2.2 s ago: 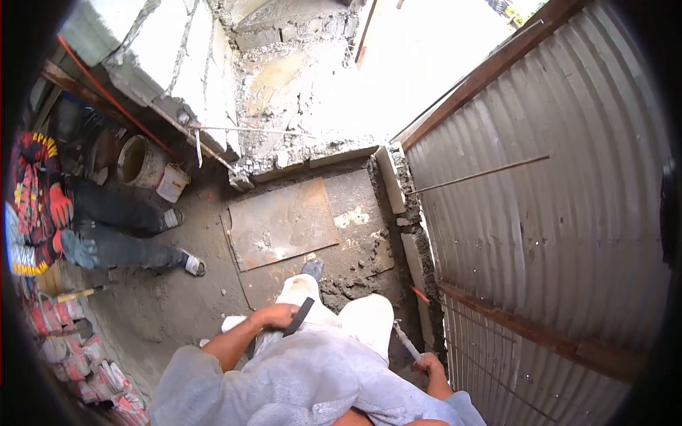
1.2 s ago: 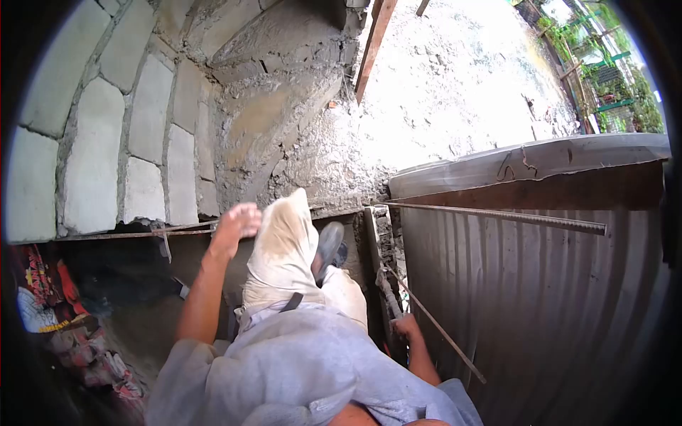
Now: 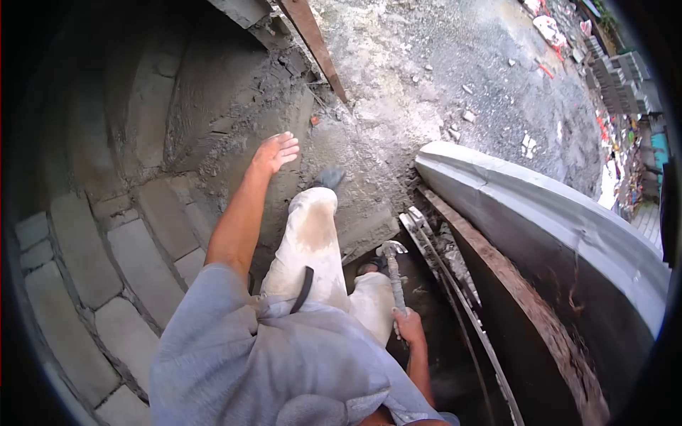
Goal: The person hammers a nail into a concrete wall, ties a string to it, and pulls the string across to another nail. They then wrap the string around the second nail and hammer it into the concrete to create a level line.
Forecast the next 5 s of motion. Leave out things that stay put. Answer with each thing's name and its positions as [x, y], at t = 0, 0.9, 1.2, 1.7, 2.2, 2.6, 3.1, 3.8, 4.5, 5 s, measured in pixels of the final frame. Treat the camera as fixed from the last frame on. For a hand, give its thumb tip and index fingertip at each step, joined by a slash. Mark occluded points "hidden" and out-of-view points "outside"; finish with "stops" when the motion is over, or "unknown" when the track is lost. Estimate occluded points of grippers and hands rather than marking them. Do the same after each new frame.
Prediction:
claw hammer: [396, 288] [376, 245] [384, 243] [378, 223] [363, 130] [357, 135] [353, 122] [349, 128] [347, 116] [346, 121]
small steel nail: hidden hidden hidden hidden [336, 155] [332, 155] [318, 129] [297, 82] [315, 117] [313, 122]
thin white string: hidden [351, 151] [351, 153] [357, 149] [377, 174] [376, 177] [363, 162] [339, 136] [361, 157] [362, 156]
left hand: [287, 131]/[291, 132] [315, 79]/[313, 81] [317, 78]/[314, 80] [329, 109]/[330, 108] [329, 155]/[333, 153] [326, 153]/[331, 150] [317, 127]/[320, 127] [295, 74]/[299, 75] [316, 119]/[318, 120] [315, 123]/[317, 124]
right hand: [394, 309]/[395, 316] [370, 256]/[370, 265] [376, 255]/[376, 264] [368, 239]/[371, 246] [346, 149]/[346, 151] [341, 153]/[342, 154] [331, 133]/[331, 134] [331, 146]/[337, 149] [326, 131]/[329, 133] [326, 132]/[328, 133]

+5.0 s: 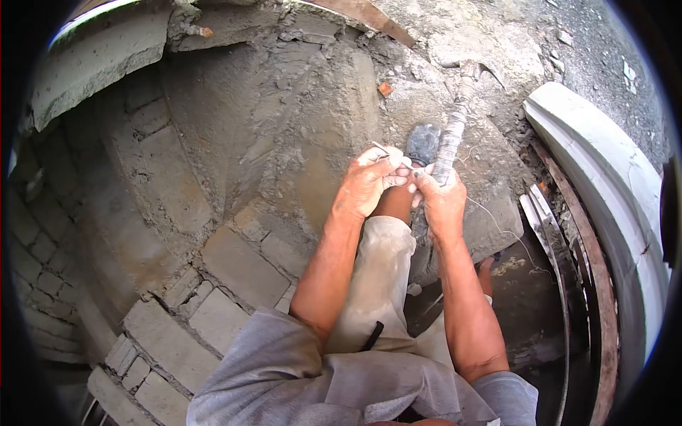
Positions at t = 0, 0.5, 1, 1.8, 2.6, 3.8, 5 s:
claw hammer: [451, 138] [438, 112] [436, 116] [414, 123] [411, 103] [354, 94] [340, 93]
small steel nail: [389, 153] [382, 134] [324, 54] [309, 32] [309, 31] [308, 36] [304, 37]
thin white string: [490, 216] [482, 206] [419, 130] [441, 140] [434, 137] stops
left hand: [393, 155]/[398, 151] [388, 137]/[398, 138] [310, 53]/[316, 48] [297, 31]/[302, 27] [294, 31]/[300, 27] [296, 35]/[301, 30] [291, 36]/[296, 30]
right hand: [418, 172]/[422, 171] [410, 142]/[408, 146] [413, 165]/[420, 164] [399, 190]/[409, 186] [404, 139]/[382, 148] [343, 121]/[332, 136] [338, 110]/[329, 132]

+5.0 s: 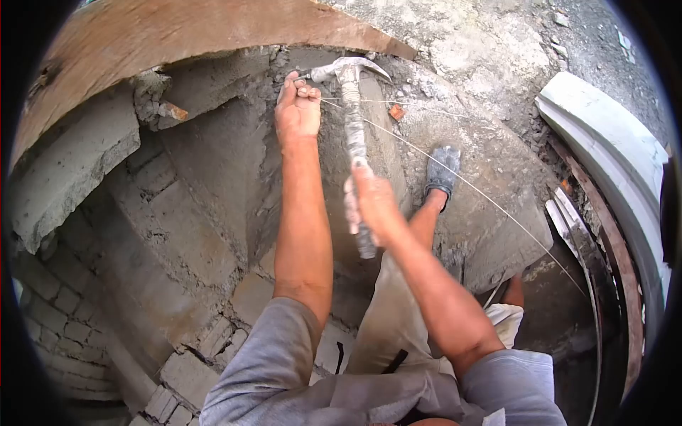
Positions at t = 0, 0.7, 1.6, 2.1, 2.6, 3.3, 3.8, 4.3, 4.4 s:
claw hammer: [355, 144] [398, 152] [341, 151] [376, 146] [522, 168] [504, 180] [485, 171] [503, 165] [480, 153]
small steel nail: [302, 78] [301, 79] [298, 80] [298, 79] [289, 84] [295, 81] stops
thin white string: [458, 177] [458, 177] [459, 180] [462, 180] [432, 160] [433, 184] [436, 190] [381, 108] [429, 203]
left hand: [287, 79]/[292, 70] [287, 77]/[292, 73] [286, 78]/[289, 75] [286, 77]/[290, 75] [291, 81]/[288, 76] [284, 78]/[287, 78] [274, 81]/[280, 79] [276, 81]/[284, 80] [278, 79]/[287, 79]
right hand: [356, 165]/[350, 189] [381, 178]/[366, 196] [343, 166]/[335, 191] [367, 172]/[368, 195] [508, 209]/[510, 206] [487, 223]/[492, 218] [471, 213]/[477, 209] [483, 205]/[495, 194] [459, 203]/[463, 203]

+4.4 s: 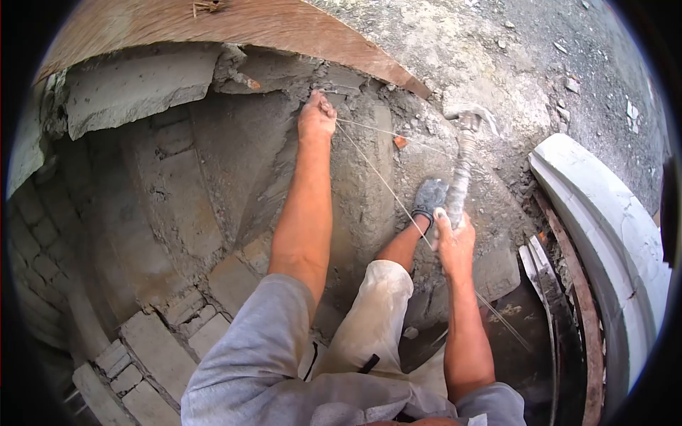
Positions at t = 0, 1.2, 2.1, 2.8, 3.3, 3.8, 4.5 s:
claw hammer: [460, 179] [394, 174] [504, 374] outside [454, 418] outside outside
thin white string: [411, 218] [447, 206] hidden hidden hidden hidden hidden
left hand: [314, 87]/[321, 89] [314, 88]/[320, 90] [376, 297]/[372, 290] unknown
right hand: [437, 215]/[440, 217] [392, 188]/[374, 210] [500, 390]/[499, 398] outside [447, 421]/[441, 420] outside outside

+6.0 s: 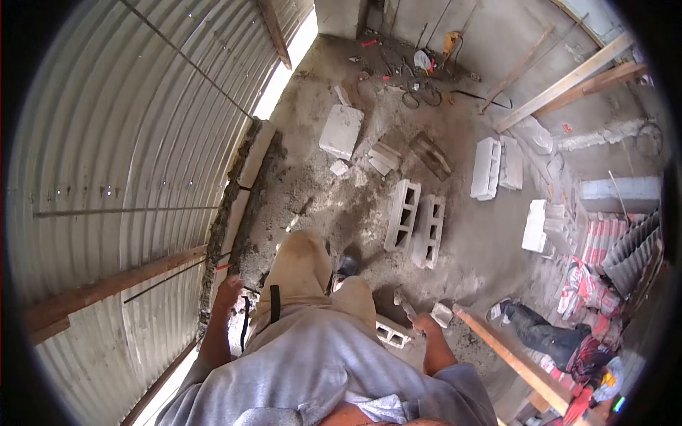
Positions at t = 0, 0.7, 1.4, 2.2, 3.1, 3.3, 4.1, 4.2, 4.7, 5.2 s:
claw hammer: [408, 309] [438, 184] [402, 53] [378, 61] [383, 74] [382, 72] outside stops
thin metal rod: hidden hidden hidden [319, 29] [326, 22] [319, 30] [329, 3] [329, 2] [325, 3] [326, 6]
left hand: [242, 278]/[241, 277] [252, 117]/[248, 119] [287, 100]/[284, 103] [315, 38]/[308, 42] [326, 25]/[324, 27] [321, 33]/[319, 35] [330, 1]/[333, 5] outside/[328, 1] [321, 4]/[321, 5] [322, 6]/[323, 8]
right hand: [408, 313]/[415, 322] [437, 185]/[449, 197] [405, 52]/[413, 60] [377, 59]/[382, 61] [381, 70]/[388, 75] [380, 67]/[387, 72] outside/[333, 2] [335, 0]/[334, 3] [333, 4]/[334, 7] [331, 5]/[333, 7]

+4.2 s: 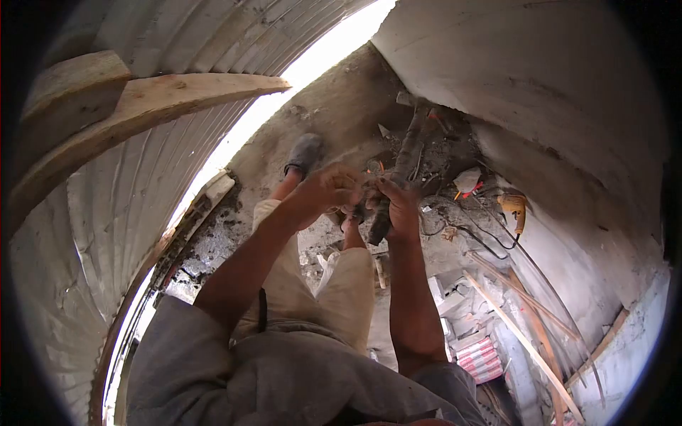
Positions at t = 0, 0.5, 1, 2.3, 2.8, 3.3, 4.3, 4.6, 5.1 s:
claw hammer: [406, 158] [395, 183] [393, 167] [392, 209] [393, 203] [365, 173] [288, 288] [208, 313] [169, 321]
thin metal rod: [360, 190] [341, 201] [348, 184] [399, 73] [327, 159] [248, 272] hidden hidden hidden
left hand: [358, 191]/[361, 182] [329, 199]/[331, 193] [332, 194]/[333, 196] [408, 71]/[409, 71] [338, 133]/[340, 132] [250, 289]/[249, 276] [248, 354]/[242, 349] [281, 370]/[282, 367] [271, 364]/[274, 363]
right hand: [381, 179]/[377, 178] [366, 191]/[363, 194] [363, 185]/[365, 188] [380, 233]/[385, 237] [381, 224]/[388, 229] [358, 208]/[370, 191] [291, 296]/[288, 282] [210, 316]/[205, 307] [172, 324]/[171, 317]

